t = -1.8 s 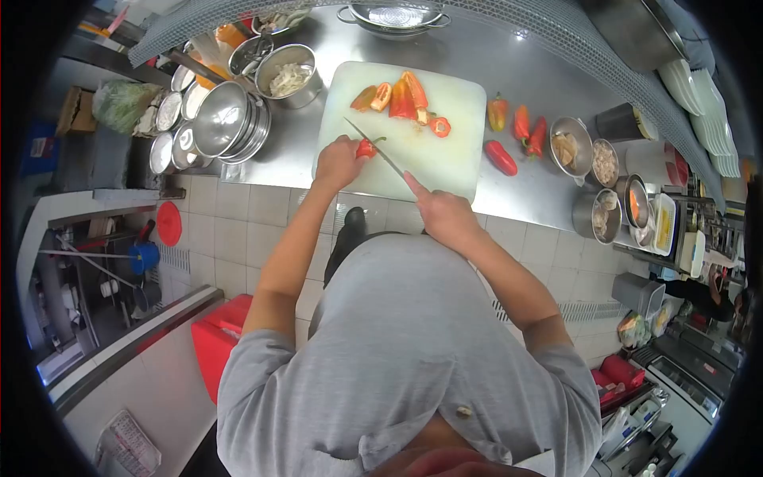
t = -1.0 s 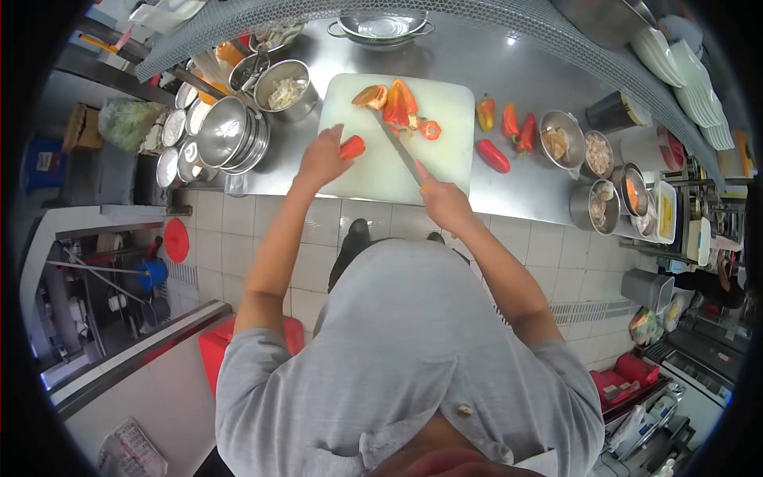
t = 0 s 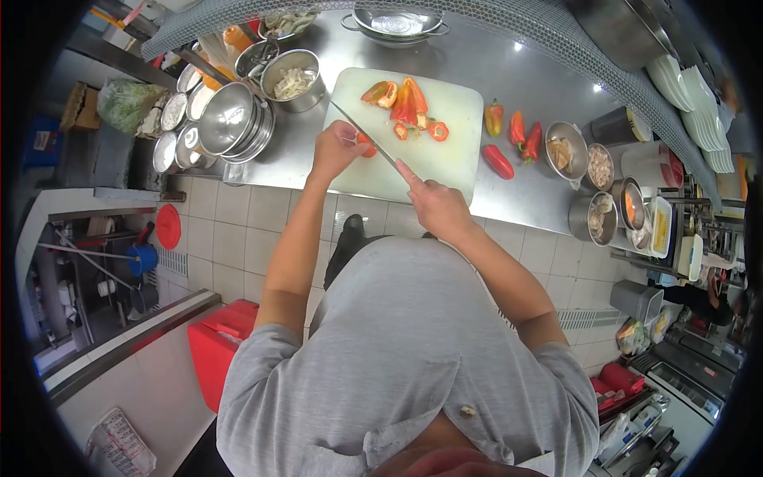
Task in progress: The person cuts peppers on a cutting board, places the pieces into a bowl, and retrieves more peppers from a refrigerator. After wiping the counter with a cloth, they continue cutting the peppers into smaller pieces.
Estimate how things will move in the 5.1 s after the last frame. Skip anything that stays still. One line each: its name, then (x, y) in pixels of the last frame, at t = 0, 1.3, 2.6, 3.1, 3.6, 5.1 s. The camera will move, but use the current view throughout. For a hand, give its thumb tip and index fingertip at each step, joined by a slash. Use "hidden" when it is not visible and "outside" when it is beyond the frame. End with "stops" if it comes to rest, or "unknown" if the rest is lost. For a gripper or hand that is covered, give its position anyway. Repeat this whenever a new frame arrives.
kitchen knife with orange handle: (381, 151) (508, 131) (337, 66) (337, 66) (474, 132) (455, 188)
red-orange pepper piece: (365, 145) (356, 127) (356, 127) (356, 127) (361, 137) (384, 145)
round red pepper top: (438, 131) (438, 131) (408, 157) (280, 86) stops
left hand: (363, 144)/(354, 136) (413, 145)/(398, 120) (255, 121)/(253, 111) (336, 119)/(341, 105) (347, 136)/(348, 128) (367, 134)/(373, 128)
right hand: (413, 198)/(401, 160) (481, 180)/(484, 154) (389, 136)/(403, 131) (444, 114)/(446, 96) (486, 173)/(491, 157) (466, 232)/(450, 202)

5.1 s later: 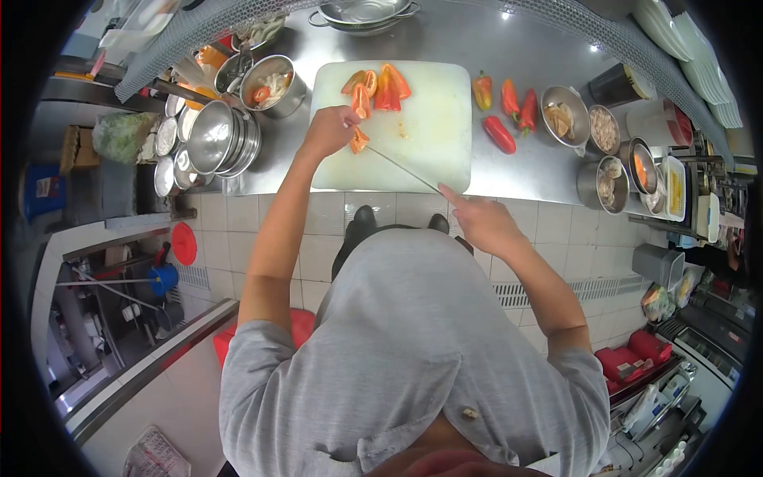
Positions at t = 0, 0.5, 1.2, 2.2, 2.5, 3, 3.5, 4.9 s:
kitchen knife with orange handle: (420, 179) (414, 177) (426, 187) (467, 180) (459, 187) (459, 186) (448, 167) (454, 174)
red-orange pepper piece: (358, 140) (357, 144) (331, 147) (339, 151) stops
red-orange pepper half: (361, 100) (361, 100) (361, 100) (362, 124) (376, 128) (385, 131) (378, 136) (352, 122)
left hand: (349, 128)/(355, 121) (352, 136)/(359, 129) (322, 145)/(319, 141) (362, 118)/(359, 105) (367, 118)/(362, 111) (373, 121)/(373, 115) (369, 123)/(378, 121) (338, 112)/(337, 107)
right hand: (464, 216)/(442, 186) (463, 205)/(439, 176) (462, 213)/(454, 187) (472, 215)/(468, 188) (467, 221)/(463, 190) (456, 217)/(447, 187) (468, 201)/(453, 173) (488, 205)/(460, 178)

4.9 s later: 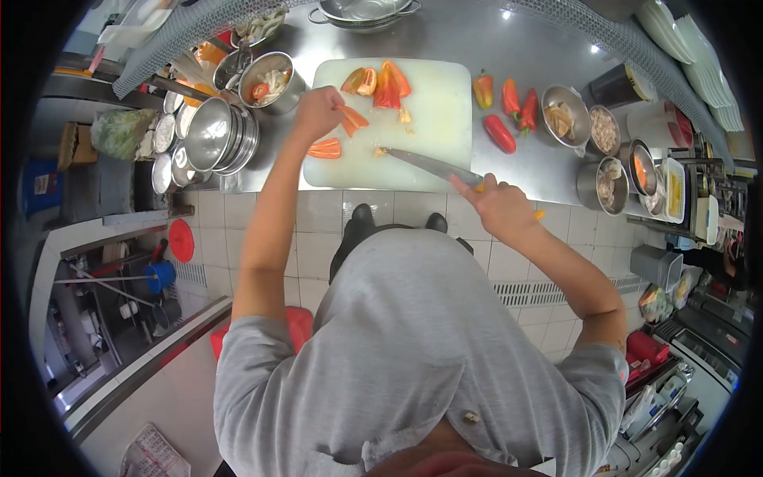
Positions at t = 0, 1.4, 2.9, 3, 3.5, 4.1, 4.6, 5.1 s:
kitchen knife with orange handle: (455, 174) (455, 181) (426, 187) (432, 199) (440, 192) (437, 191) (440, 191) (432, 184)
red-orange pepper half: (352, 119) (308, 162) stops
greenish-orange pepper half: (353, 81) (363, 123) (384, 143) (382, 143) (366, 141) (337, 127) stops
orange pepper half with pale ribs: (367, 81) (367, 81) (367, 81) (367, 81) (367, 81) (366, 83) (376, 135) (380, 143)
left hand: (337, 110)/(337, 105) (356, 123)/(363, 109) (380, 132)/(372, 135) (376, 133)/(366, 134) (346, 134)/(343, 130) (367, 82)/(357, 66) (371, 123)/(372, 117) (376, 133)/(375, 131)
right hand: (488, 205)/(460, 178) (476, 219)/(471, 187) (455, 228)/(442, 198) (453, 225)/(442, 196) (458, 221)/(452, 192) (458, 221)/(450, 188) (468, 231)/(457, 197) (465, 226)/(449, 195)

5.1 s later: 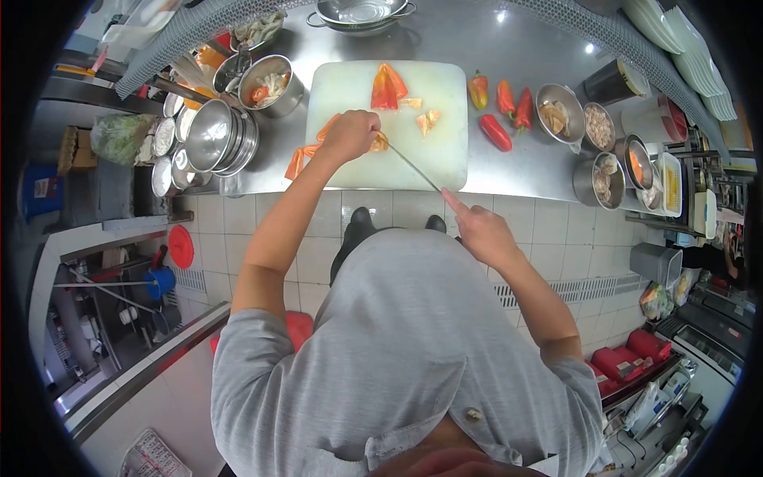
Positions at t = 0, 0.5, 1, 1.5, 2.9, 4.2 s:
kitchen knife with orange handle: (429, 181) (434, 193) (429, 191) (446, 190) (462, 174) (438, 183)
orange pepper half with pale ribs: (378, 142) (381, 143) (385, 141) (391, 132) (396, 136) (320, 111)
left hand: (374, 133)/(373, 131) (373, 135)/(364, 137) (378, 132)/(368, 134) (374, 130)/(372, 125) (381, 122)/(391, 120) (305, 115)/(302, 114)
right hand: (463, 222)/(446, 191) (462, 227)/(449, 196) (460, 229)/(445, 201) (469, 231)/(462, 200) (491, 205)/(465, 177) (462, 212)/(449, 187)

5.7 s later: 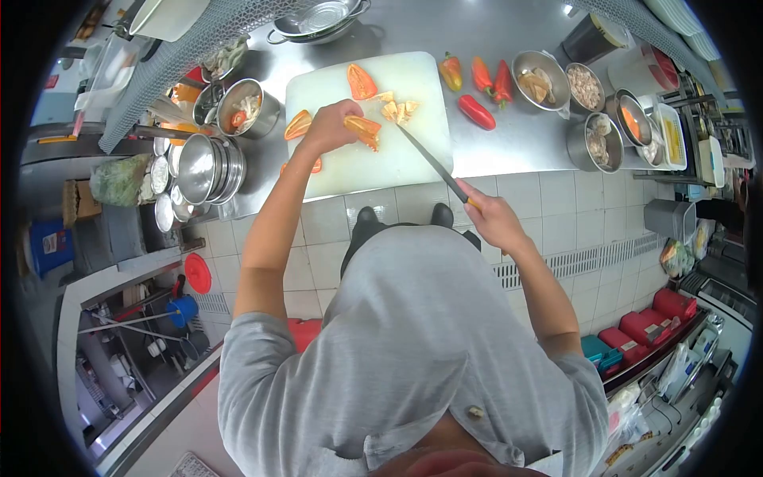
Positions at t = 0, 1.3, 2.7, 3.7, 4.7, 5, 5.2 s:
kitchen knife with orange handle: (447, 178) (426, 183) (438, 174) (434, 168) (438, 154) (434, 156) (434, 160)
right hand: (468, 206)/(460, 178) (459, 218)/(438, 188) (473, 206)/(455, 179) (470, 195)/(451, 171) (483, 174)/(458, 154) (473, 179)/(451, 158) (473, 181)/(449, 160)

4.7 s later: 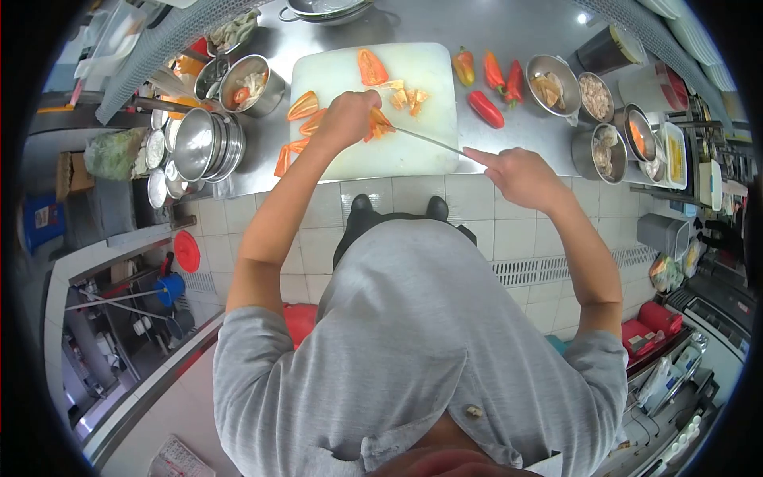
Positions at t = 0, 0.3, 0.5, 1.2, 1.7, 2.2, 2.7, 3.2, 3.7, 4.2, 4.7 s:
kitchen knife with orange handle: (448, 148) (443, 149) (443, 154) (419, 176) (424, 164) (447, 159) (436, 169) (436, 158) (434, 162) (443, 163) (443, 168)
large red pepper half: (378, 122) (376, 123) (378, 125) (314, 88) (323, 89) stops
large orange pepper half: (371, 67) (371, 67) (371, 67) (371, 67) (371, 67) (380, 92) (383, 103) (387, 101) (387, 99) (387, 98) (390, 93)
left hand: (361, 113)/(373, 106) (361, 115)/(373, 108) (365, 115)/(374, 109) (292, 91)/(295, 85) (340, 61)/(344, 42) (354, 78)/(357, 72) (372, 96)/(369, 93) (377, 91)/(372, 88) (374, 90)/(370, 87) (370, 95)/(365, 88) (368, 96)/(363, 85)
right hand: (492, 173)/(469, 150) (481, 177)/(461, 153) (480, 178)/(457, 155) (452, 201)/(435, 178) (450, 190)/(440, 163) (466, 195)/(465, 168) (455, 205)/(451, 172) (461, 198)/(449, 163) (456, 203)/(450, 169) (457, 198)/(456, 171) (455, 191)/(454, 170)

